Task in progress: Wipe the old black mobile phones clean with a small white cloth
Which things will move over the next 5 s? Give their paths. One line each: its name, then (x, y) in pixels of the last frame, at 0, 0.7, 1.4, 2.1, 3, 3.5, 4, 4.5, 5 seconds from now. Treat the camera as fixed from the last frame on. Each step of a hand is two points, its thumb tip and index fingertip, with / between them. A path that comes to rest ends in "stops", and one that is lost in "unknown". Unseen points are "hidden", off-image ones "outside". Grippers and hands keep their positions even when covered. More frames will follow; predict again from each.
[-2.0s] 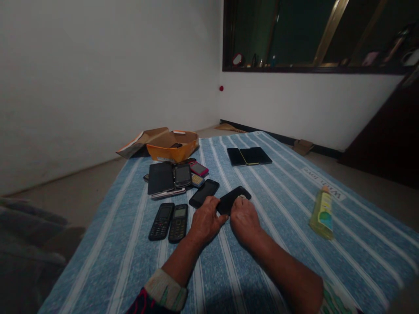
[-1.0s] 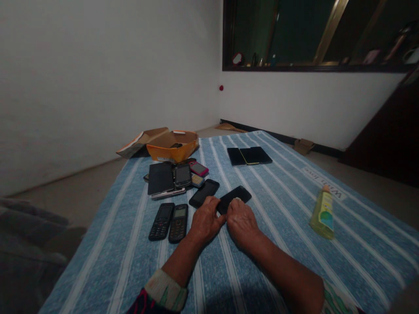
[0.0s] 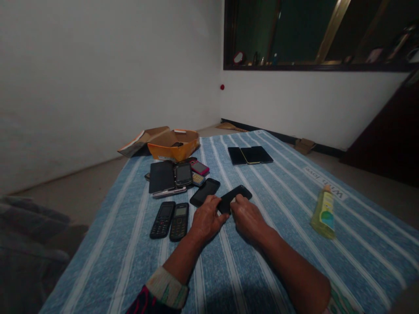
small white cloth: (234, 201) (237, 199) (247, 193) (225, 208) (220, 208) (224, 199) (244, 191) (235, 195) (242, 190)
right hand: (237, 211)/(233, 213) (242, 205)/(239, 210) (253, 198)/(247, 200) (227, 215)/(225, 217) (222, 213)/(217, 216) (226, 206)/(223, 208) (245, 195)/(242, 198) (237, 204)/(232, 203) (244, 200)/(240, 196)

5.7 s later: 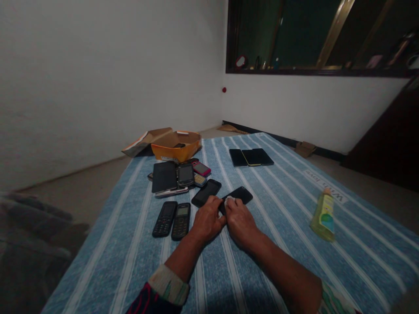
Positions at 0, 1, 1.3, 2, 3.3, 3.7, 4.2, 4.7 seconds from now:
small white cloth: (228, 200) (230, 203) (225, 207) (224, 208) (225, 210) (225, 213) (230, 203) (226, 209)
left hand: (226, 214)/(226, 205) (225, 216)/(226, 204) (226, 214)/(226, 206) (225, 215)/(228, 203) (223, 210)/(226, 209) (221, 210)/(222, 213) (226, 214)/(228, 210) (225, 217)/(226, 203)
right hand: (229, 213)/(223, 205) (236, 218)/(227, 212) (232, 217)/(223, 217) (230, 215)/(222, 217) (228, 217)/(222, 216) (227, 215)/(220, 216) (235, 208)/(229, 209) (230, 215)/(225, 215)

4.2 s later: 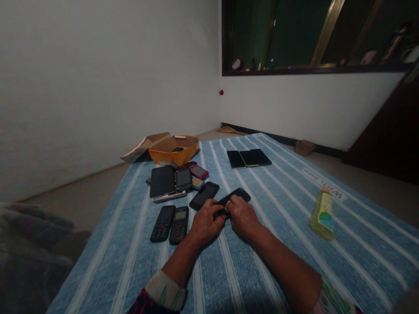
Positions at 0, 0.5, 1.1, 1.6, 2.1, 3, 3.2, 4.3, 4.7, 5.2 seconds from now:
small white cloth: (228, 205) (224, 211) (246, 197) (227, 210) (243, 198) (232, 210) (227, 216) (236, 203) stops
right hand: (233, 210)/(228, 212) (228, 218)/(223, 218) (251, 200)/(247, 202) (231, 216)/(227, 216) (248, 201)/(243, 203) (236, 213)/(233, 215) (232, 216)/(229, 218) (237, 209)/(234, 211) (241, 205)/(238, 206) (240, 206)/(236, 207)

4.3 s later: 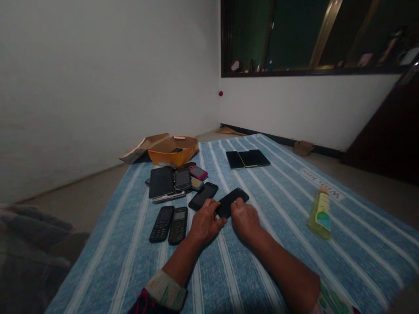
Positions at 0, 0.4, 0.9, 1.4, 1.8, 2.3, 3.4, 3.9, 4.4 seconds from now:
small white cloth: (234, 203) (237, 200) (235, 201) (226, 205) (229, 201) (223, 202) hidden hidden hidden
right hand: (236, 209)/(233, 211) (240, 205)/(236, 206) (239, 206)/(235, 207) (225, 214)/(223, 214) (230, 211)/(229, 211) (223, 210)/(222, 210) (235, 199)/(232, 202) (234, 201)/(231, 201) (228, 202)/(227, 205)

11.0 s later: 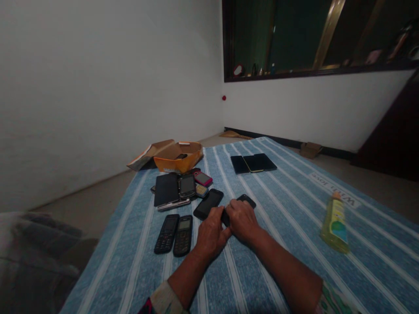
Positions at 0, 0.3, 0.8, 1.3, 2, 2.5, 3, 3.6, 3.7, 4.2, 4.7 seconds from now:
right hand: (230, 212)/(228, 214) (239, 206)/(237, 208) (235, 208)/(233, 210) (236, 207)/(232, 207) (233, 208)/(230, 208) (236, 205)/(232, 205) (235, 206)/(231, 206) (235, 207)/(231, 207) (228, 212)/(225, 212) stops

